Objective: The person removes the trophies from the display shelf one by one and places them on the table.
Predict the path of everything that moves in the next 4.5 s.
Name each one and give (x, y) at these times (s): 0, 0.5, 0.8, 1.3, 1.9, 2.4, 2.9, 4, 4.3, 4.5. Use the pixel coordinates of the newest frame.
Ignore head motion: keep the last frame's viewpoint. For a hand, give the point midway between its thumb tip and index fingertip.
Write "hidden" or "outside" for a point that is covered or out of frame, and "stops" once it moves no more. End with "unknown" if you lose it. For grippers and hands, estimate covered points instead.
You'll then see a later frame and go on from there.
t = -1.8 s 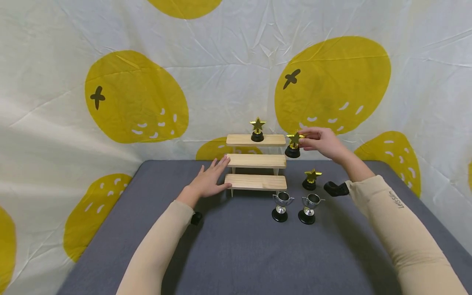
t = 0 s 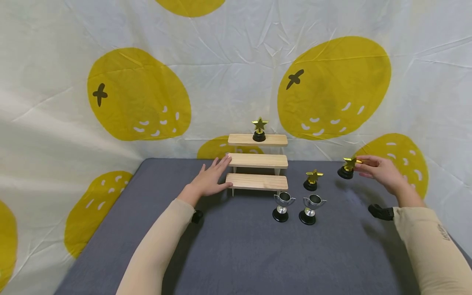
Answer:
gold star trophy: (347, 168) (340, 176) (338, 181) stops
right hand: (360, 163) (352, 172) (348, 175) (346, 176) (346, 179) (350, 178) (362, 167) (322, 132) (309, 127) (301, 127)

